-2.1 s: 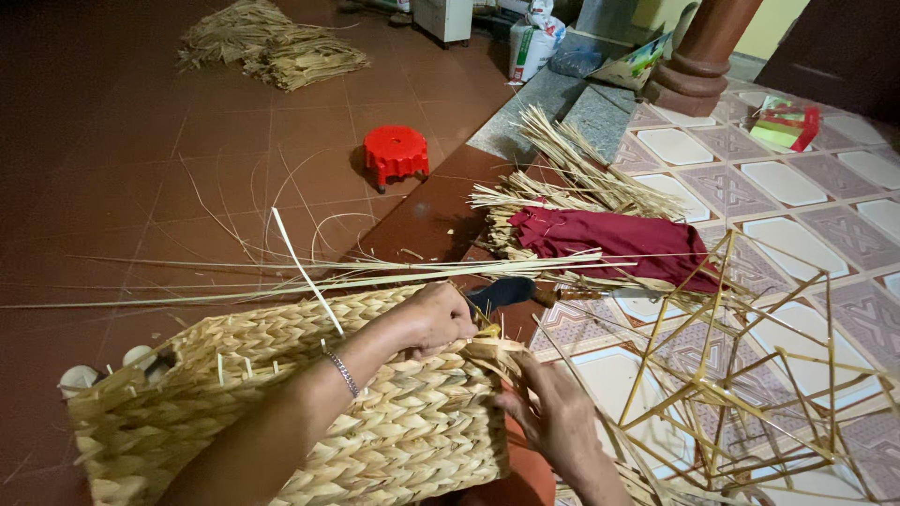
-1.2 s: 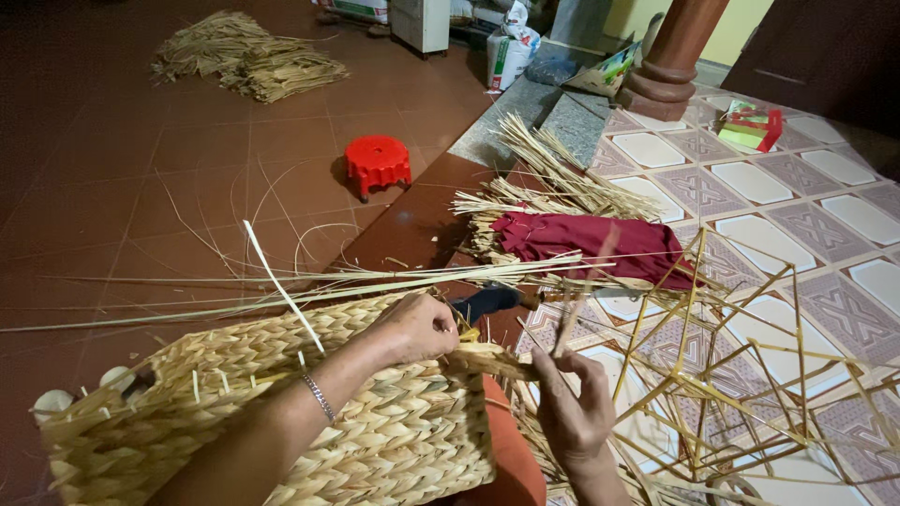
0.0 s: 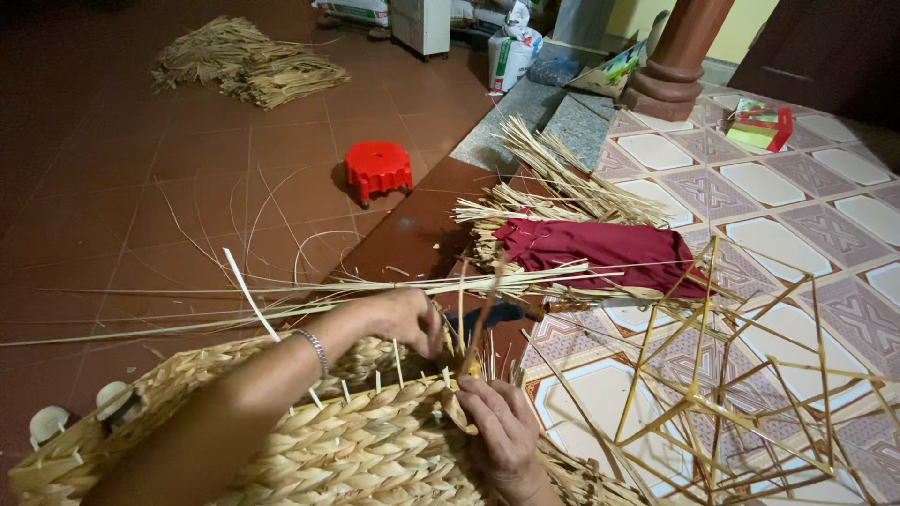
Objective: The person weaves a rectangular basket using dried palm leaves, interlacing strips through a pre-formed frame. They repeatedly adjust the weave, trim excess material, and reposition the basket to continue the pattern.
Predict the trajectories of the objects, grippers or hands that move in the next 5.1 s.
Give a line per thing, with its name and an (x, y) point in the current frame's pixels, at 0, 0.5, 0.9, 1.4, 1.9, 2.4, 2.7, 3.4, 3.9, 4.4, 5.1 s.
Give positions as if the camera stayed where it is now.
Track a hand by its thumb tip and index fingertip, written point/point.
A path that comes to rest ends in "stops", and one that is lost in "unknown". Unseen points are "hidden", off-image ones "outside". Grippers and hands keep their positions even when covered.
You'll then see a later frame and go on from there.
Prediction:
woven rectangular basket: (274, 429) (275, 423) (275, 422) (271, 437) (275, 442) (282, 432) (280, 432) (276, 435) (278, 441) (306, 425) (295, 403)
dried palm leaf weaving strands: (472, 344) (468, 353) (464, 373) (479, 386) (457, 358) (439, 353) (422, 343) (464, 326) (464, 316) (452, 292) (452, 292)
left hand: (430, 351)/(437, 347) (446, 380)/(459, 373) (447, 376)/(454, 372) (451, 355)/(438, 361) (428, 334)/(417, 343) (425, 340)/(441, 347) (403, 324)/(404, 322) (468, 354)/(444, 369) (465, 345)/(440, 347) (82, 384)/(73, 365) (79, 420)/(77, 412)
right hand: (452, 414)/(465, 388) (462, 416)/(465, 388) (468, 403)/(479, 390) (480, 415)/(484, 383) (462, 410)/(485, 388) (467, 411)/(475, 383) (464, 417)/(462, 378) (442, 404)/(461, 377) (474, 392)/(479, 380) (469, 332)/(468, 322) (459, 340)/(452, 352)

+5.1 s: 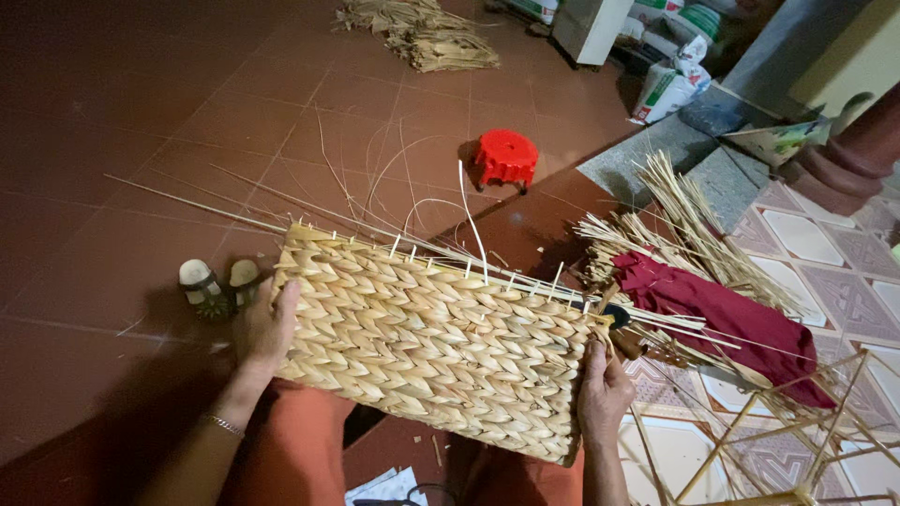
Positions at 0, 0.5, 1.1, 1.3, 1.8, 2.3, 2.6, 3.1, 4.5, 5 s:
woven rectangular basket: (429, 342) (419, 342) (427, 340) (427, 341) (429, 323) (431, 333) (418, 338) (420, 341) (377, 341) (390, 327)
thin white bamboo splint: (471, 222) (471, 222) (504, 220) (443, 154) (485, 387) (657, 459) outside hidden hidden hidden
left hand: (294, 286)/(284, 279) (358, 259)/(346, 234) (502, 247)/(491, 254) (471, 180)/(468, 188) (481, 398)/(486, 400) (353, 361)/(352, 356) (279, 308)/(272, 302) (279, 314)/(271, 312) (296, 333)/(267, 307) (268, 273)/(250, 280)
right hand: (598, 349)/(583, 357) (593, 352)/(582, 354) (593, 355)/(584, 354) (593, 353)/(584, 353) (563, 377)/(570, 361) (645, 469)/(642, 453) outside outside (586, 444)/(567, 443) (544, 335)/(524, 332)

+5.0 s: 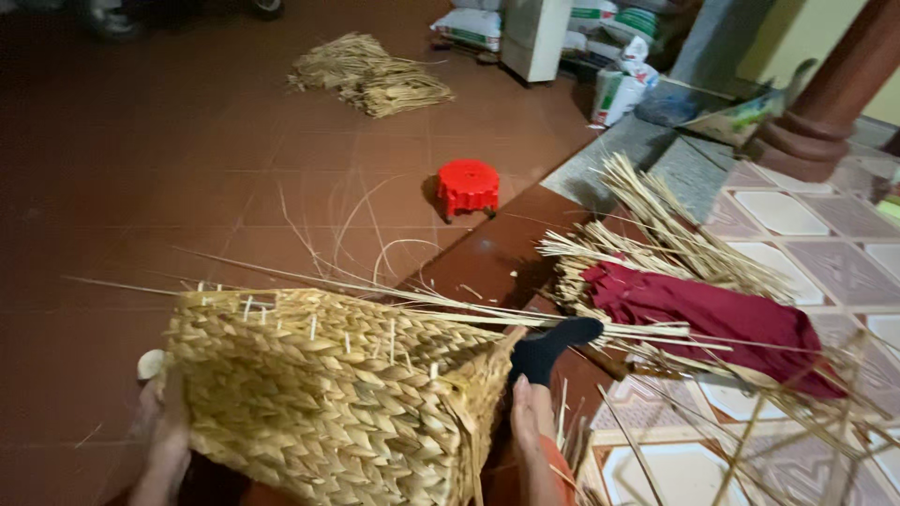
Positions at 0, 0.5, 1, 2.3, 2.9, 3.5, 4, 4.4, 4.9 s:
woven rectangular basket: (337, 394) (382, 384) (387, 407) (390, 385) (385, 391) (372, 393) (369, 390) (363, 393) (359, 394)
dried palm leaf weaving strands: (281, 468) (281, 468) (281, 468) (281, 468) (281, 468) (281, 468) (281, 468) (271, 346) (267, 362)
left hand: (179, 361)/(168, 370) (228, 332)/(230, 327) (295, 483)/(302, 464) (278, 366)/(290, 363) (297, 379)/(305, 372) (291, 409)/(310, 381) (285, 416)/(309, 378) (274, 406)/(285, 381) (263, 408)/(259, 404)
right hand: (513, 373)/(494, 371) (535, 394)/(524, 377) (510, 392)/(504, 398) (493, 357)/(503, 363) (372, 412)/(365, 403) (301, 424)/(283, 397) stops

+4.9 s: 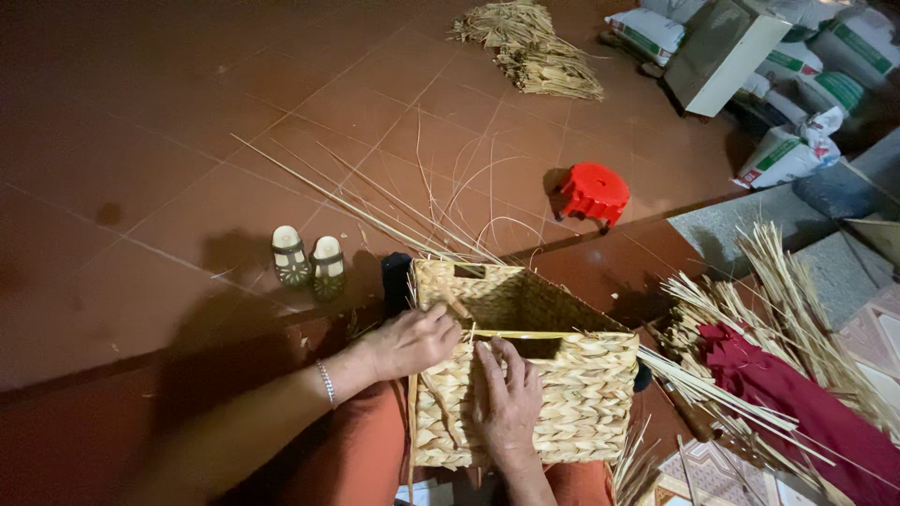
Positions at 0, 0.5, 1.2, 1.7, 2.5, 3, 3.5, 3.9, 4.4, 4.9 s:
dried palm leaf weaving strands: (456, 305) (467, 300) (432, 345) (433, 365) (465, 367) (447, 352) (458, 364) (466, 353) (462, 368) (465, 365)
left hand: (440, 341)/(439, 337) (432, 331)/(439, 320) (413, 332)/(429, 317) (427, 327)/(430, 328) (431, 327)/(434, 327) (431, 327)/(440, 327) (432, 334)/(438, 323) (443, 360)/(452, 337) (439, 347)/(442, 344) (445, 334)/(452, 306)
right hand: (480, 370)/(483, 343) (477, 371)/(484, 342) (451, 357)/(447, 338) (457, 407)/(450, 392) (411, 407)/(449, 377) (462, 386)/(438, 348) (473, 347)/(486, 344) (477, 348)/(487, 350) (475, 341)/(501, 347) (485, 347)/(508, 350)

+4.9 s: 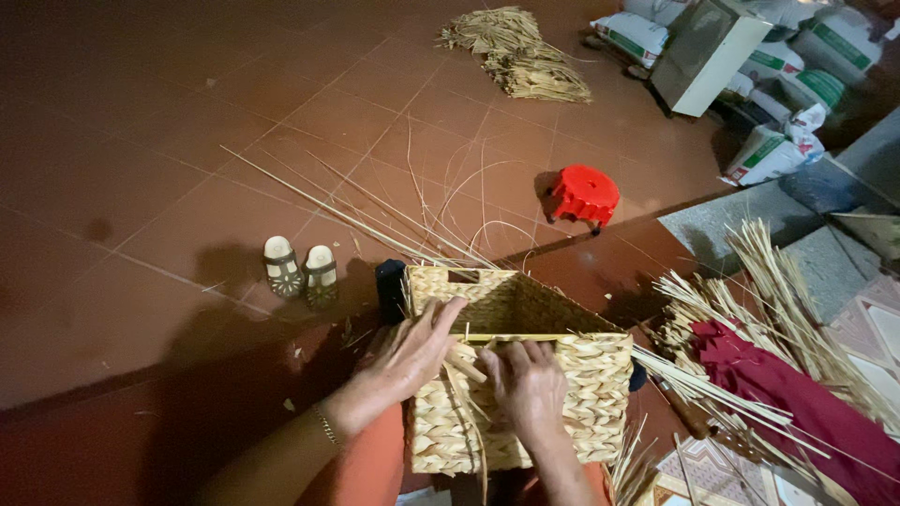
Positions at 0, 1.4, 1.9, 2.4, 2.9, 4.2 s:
dried palm leaf weaving strands: (464, 372) (480, 343) (482, 363) (509, 356) (510, 360) (496, 343)
left hand: (443, 341)/(449, 313) (460, 355)/(463, 354) (460, 337)/(461, 332) (465, 334)/(463, 332) (475, 345)/(471, 342) (469, 349)/(485, 346)
right hand: (484, 353)/(506, 355) (486, 346)/(494, 347) (487, 353)/(504, 355) (516, 384)/(521, 375) (530, 400)/(518, 388) (498, 368)/(492, 348)

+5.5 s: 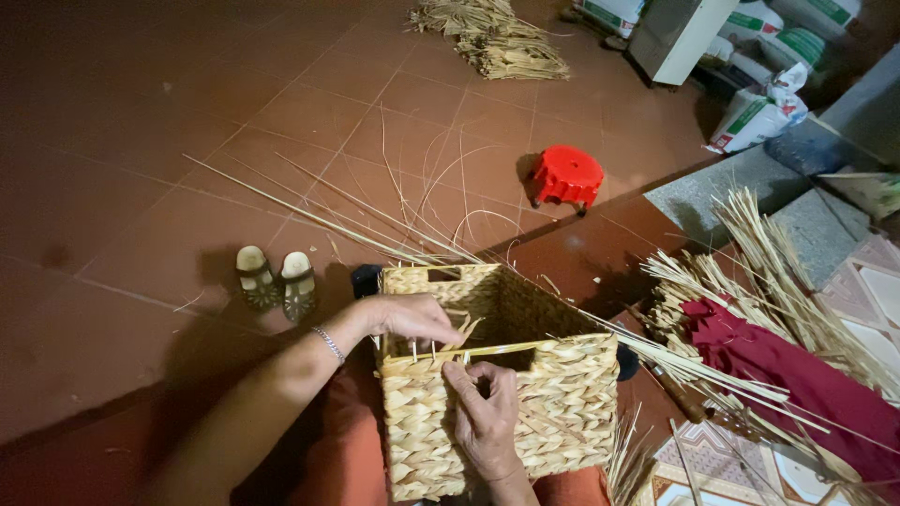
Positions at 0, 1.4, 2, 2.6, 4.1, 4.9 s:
dried palm leaf weaving strands: (461, 337) (474, 384) (479, 386) (472, 375) (473, 354) (454, 364)
left hand: (456, 332)/(442, 346) (494, 314)/(488, 352) (446, 369)/(429, 366) (456, 375)/(474, 364) (446, 366)/(453, 363) (492, 348)/(493, 353)
right hand: (453, 384)/(449, 365) (490, 375)/(497, 353) (502, 355)/(514, 359) (468, 383)/(472, 385) (496, 356)/(502, 357) (476, 349)/(513, 313)

